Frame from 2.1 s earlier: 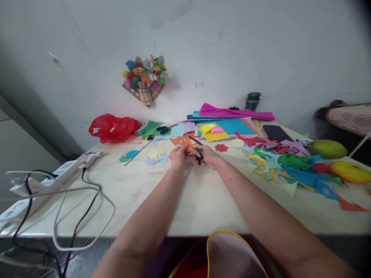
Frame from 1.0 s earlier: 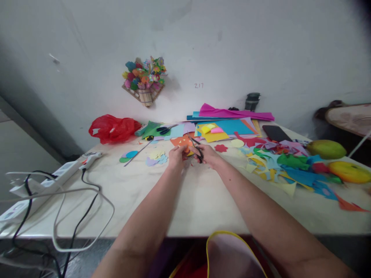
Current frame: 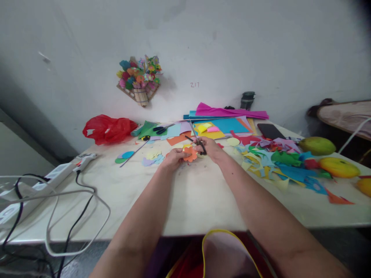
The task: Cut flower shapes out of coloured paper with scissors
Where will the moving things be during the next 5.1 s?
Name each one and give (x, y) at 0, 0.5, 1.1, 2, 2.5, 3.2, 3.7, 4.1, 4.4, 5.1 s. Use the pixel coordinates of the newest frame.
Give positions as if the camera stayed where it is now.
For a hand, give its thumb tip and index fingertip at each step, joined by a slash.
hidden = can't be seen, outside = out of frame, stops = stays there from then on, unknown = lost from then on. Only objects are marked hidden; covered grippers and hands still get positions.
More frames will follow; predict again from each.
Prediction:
black-handled scissors: (197, 141) (197, 141) (198, 150) stops
orange-topped stack of paper flowers: (190, 154) (186, 149) stops
left hand: (192, 155)/(189, 156) (188, 149)/(187, 149) stops
right hand: (191, 149)/(196, 143) (191, 148)/(194, 142) (194, 152)/(200, 153) (194, 157)/(198, 158) stops

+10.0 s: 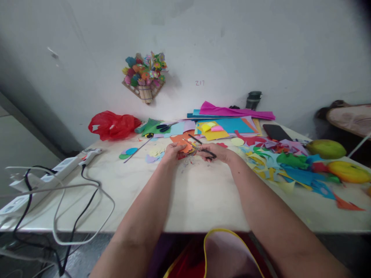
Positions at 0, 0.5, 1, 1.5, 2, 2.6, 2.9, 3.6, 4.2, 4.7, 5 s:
right hand: (195, 156)/(199, 156) (195, 155)/(199, 156) (195, 156)/(199, 156) (197, 156)/(198, 155) (196, 157)/(197, 154) (195, 154)/(197, 153) (193, 154)/(198, 153) (191, 151)/(197, 151) (189, 150)/(196, 150) (189, 147)/(196, 150) (189, 147)/(196, 150)

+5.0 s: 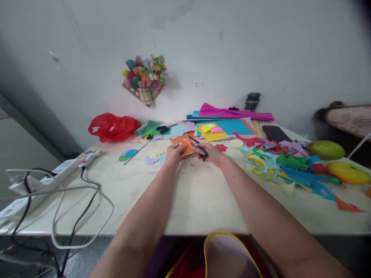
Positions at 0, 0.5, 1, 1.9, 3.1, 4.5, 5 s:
black-handled scissors: (198, 148) (198, 148) (204, 140) (200, 142) (201, 142) (202, 151) (200, 152)
right hand: (189, 149)/(196, 151) (189, 149)/(196, 151) (195, 145)/(200, 142) (194, 150)/(197, 144) (197, 148)/(198, 141) (196, 155)/(202, 157) (195, 154)/(200, 157)

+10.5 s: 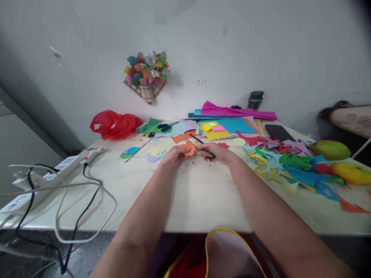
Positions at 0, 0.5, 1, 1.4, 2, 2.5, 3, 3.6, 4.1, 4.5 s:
black-handled scissors: (202, 150) (200, 149) (200, 150) (200, 150) (201, 151) (202, 141) (201, 142) (207, 138) (203, 140) (203, 140)
orange-topped stack of paper flowers: (189, 149) (189, 148) (188, 148) (188, 148) (188, 149) (192, 155) (194, 155) (193, 150) (195, 152) (193, 148)
left hand: (191, 149)/(191, 148) (190, 149)/(190, 146) (189, 148)/(190, 145) (189, 148)/(189, 145) (189, 150)/(189, 148) (196, 157)/(194, 155) (198, 157)/(196, 156) (197, 150)/(195, 151) (199, 154)/(197, 154) (197, 149)/(195, 149)
right hand: (195, 155)/(200, 154) (192, 153)/(199, 154) (191, 153)/(197, 153) (191, 154)/(196, 153) (192, 155)/(197, 154) (195, 149)/(199, 142) (197, 150)/(197, 143) (198, 142)/(202, 138) (196, 148)/(200, 141) (197, 144)/(201, 139)

